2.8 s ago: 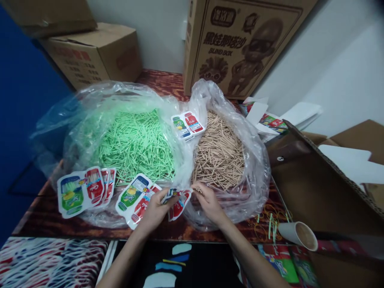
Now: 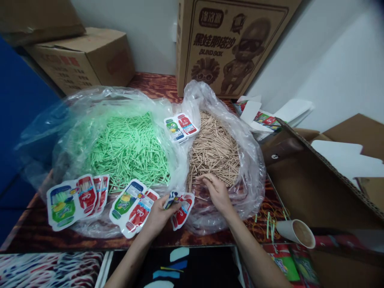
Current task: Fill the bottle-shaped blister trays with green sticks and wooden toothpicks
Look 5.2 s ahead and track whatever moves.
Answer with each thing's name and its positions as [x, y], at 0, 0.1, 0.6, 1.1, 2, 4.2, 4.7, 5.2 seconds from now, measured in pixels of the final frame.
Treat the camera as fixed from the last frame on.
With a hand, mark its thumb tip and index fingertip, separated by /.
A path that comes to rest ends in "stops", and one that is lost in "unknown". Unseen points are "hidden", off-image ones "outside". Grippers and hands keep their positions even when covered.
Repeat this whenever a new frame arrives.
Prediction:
green and red bottle-print pouch: [179, 206] [180, 206] [180, 207] [181, 206] [176, 207] [94, 196] [82, 199] [81, 201]
bunch of brown sticks: [205, 179] [205, 180] [204, 186] [198, 183] [192, 186] hidden hidden hidden
left hand: [182, 205]/[179, 206] [182, 204]/[179, 205] [182, 205]/[180, 204] [183, 203]/[181, 202] [179, 202]/[176, 204] [88, 192]/[75, 184] [113, 192]/[108, 182] [148, 192]/[152, 186]
right hand: [203, 178]/[197, 179] [203, 179]/[197, 179] [202, 185]/[193, 184] [203, 172]/[199, 175] [193, 175]/[193, 177] unknown

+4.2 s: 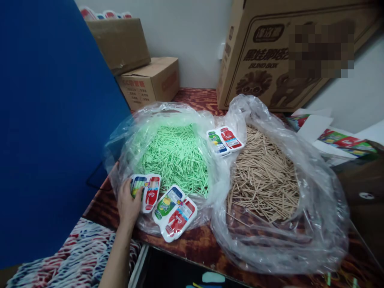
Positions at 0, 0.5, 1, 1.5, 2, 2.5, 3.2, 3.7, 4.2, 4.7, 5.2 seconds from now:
bunch of green sticks: hidden hidden hidden [201, 167] [203, 170] [206, 182] [203, 206] [204, 175] [211, 206] [203, 203] [206, 211]
left hand: [140, 186]/[132, 177] [161, 192]/[158, 181] [188, 200]/[192, 195] [193, 191]/[196, 188] [192, 175]/[188, 167] [199, 187]/[201, 192] [193, 202]/[197, 199] [176, 202]/[177, 198] [172, 197]/[170, 190] [171, 195]/[172, 198] [164, 193]/[166, 188]

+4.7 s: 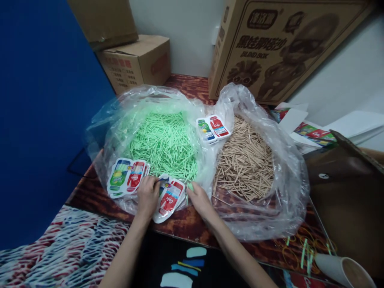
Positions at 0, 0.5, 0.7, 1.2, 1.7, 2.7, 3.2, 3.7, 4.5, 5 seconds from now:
green and red bottle-print pouch: [166, 197] [164, 189] [166, 193] [166, 189] [164, 191] [193, 205] [192, 192] [194, 194] [190, 203] [200, 201]
bunch of green sticks: [190, 186] [193, 193] [195, 194] [196, 194] [196, 194] [201, 169] hidden hidden hidden hidden
left hand: [160, 180]/[161, 183] [153, 178]/[155, 174] [158, 179]/[157, 175] [158, 182]/[159, 185] [157, 179]/[159, 178] [184, 190]/[186, 193] [183, 185]/[183, 185] [182, 185]/[179, 185] [190, 203]/[181, 209] [206, 208]/[202, 208]
right hand: [186, 189]/[188, 192] [188, 193]/[185, 196] [189, 193]/[186, 196] [191, 193]/[187, 197] [191, 193]/[187, 196] [204, 159]/[202, 164] [199, 186]/[194, 172] [199, 192]/[194, 184] [199, 201]/[194, 197] [206, 198]/[213, 212]

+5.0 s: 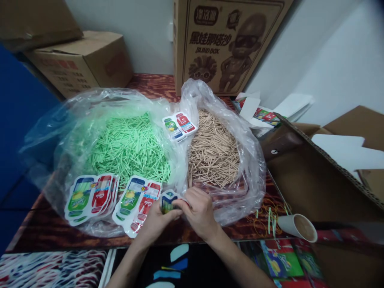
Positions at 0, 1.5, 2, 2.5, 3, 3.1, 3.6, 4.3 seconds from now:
bunch of brown sticks: hidden hidden hidden hidden hidden [194, 162] [199, 175] [191, 188]
left hand: [179, 208]/[176, 209] [171, 204]/[165, 214] [182, 198]/[183, 184] [178, 199]/[179, 185] [178, 200]/[178, 184] [178, 201]/[179, 184] [180, 201]/[181, 188] [173, 201]/[176, 191]
right hand: [175, 199]/[185, 210] [187, 199]/[184, 207] [199, 184]/[196, 187] [188, 176]/[185, 176] [191, 168]/[190, 170] [193, 161]/[191, 165] [195, 174]/[194, 174] [189, 181]/[188, 181]

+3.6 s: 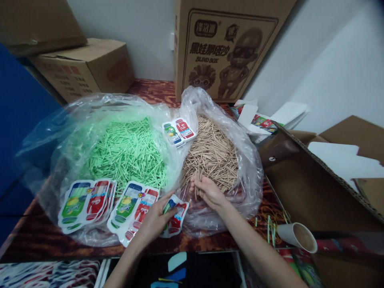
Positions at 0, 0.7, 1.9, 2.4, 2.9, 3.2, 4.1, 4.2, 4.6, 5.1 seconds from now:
green and red bottle-print pouch: [174, 214] [167, 214] [157, 208] [154, 205] [161, 208] [161, 209] [172, 213] [172, 214] [169, 212] [163, 212]
bunch of brown sticks: [197, 182] [189, 195] [192, 201] [193, 202] [192, 199] [188, 184] [185, 189] [183, 191] [187, 194] hidden
left hand: [177, 209]/[179, 195] [171, 209]/[174, 198] [162, 202]/[162, 199] [157, 199]/[156, 194] [167, 204]/[166, 204] [168, 205]/[167, 203] [176, 211]/[174, 212] [175, 212]/[173, 213] [171, 212]/[170, 214] [169, 210]/[168, 212]
right hand: [193, 181]/[192, 181] [187, 188]/[186, 188] [187, 200]/[183, 203] [187, 201]/[183, 204] [190, 198]/[186, 201] [188, 184]/[185, 187] [185, 179]/[185, 180] [181, 184]/[182, 186] [185, 183]/[187, 183] [174, 200]/[172, 196]

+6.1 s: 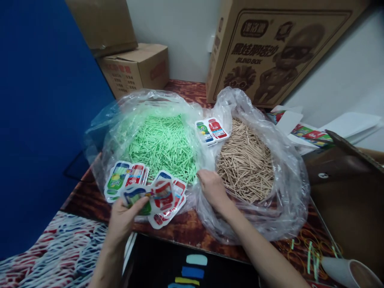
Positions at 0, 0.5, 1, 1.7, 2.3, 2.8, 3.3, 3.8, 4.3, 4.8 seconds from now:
green and red bottle-print pouch: [150, 198] [115, 192] [120, 178] stops
bunch of green sticks: hidden hidden hidden hidden hidden [189, 151] [197, 161] [194, 205] [194, 209] [194, 212]
left hand: [147, 198]/[144, 195] [114, 191]/[109, 190] [119, 170]/[113, 169] [175, 197]/[179, 191] [176, 196]/[181, 192] [207, 208]/[208, 189] [193, 206]/[199, 196] [192, 214]/[194, 193] [190, 218]/[199, 202] [163, 197]/[164, 190]
right hand: [199, 176]/[196, 180] [196, 179]/[197, 182] [201, 184]/[200, 185] [191, 175]/[187, 174] [192, 164]/[190, 164] [187, 153]/[189, 153] [193, 153]/[194, 154] [189, 209]/[185, 201] [189, 212]/[182, 205] [188, 211]/[183, 214]

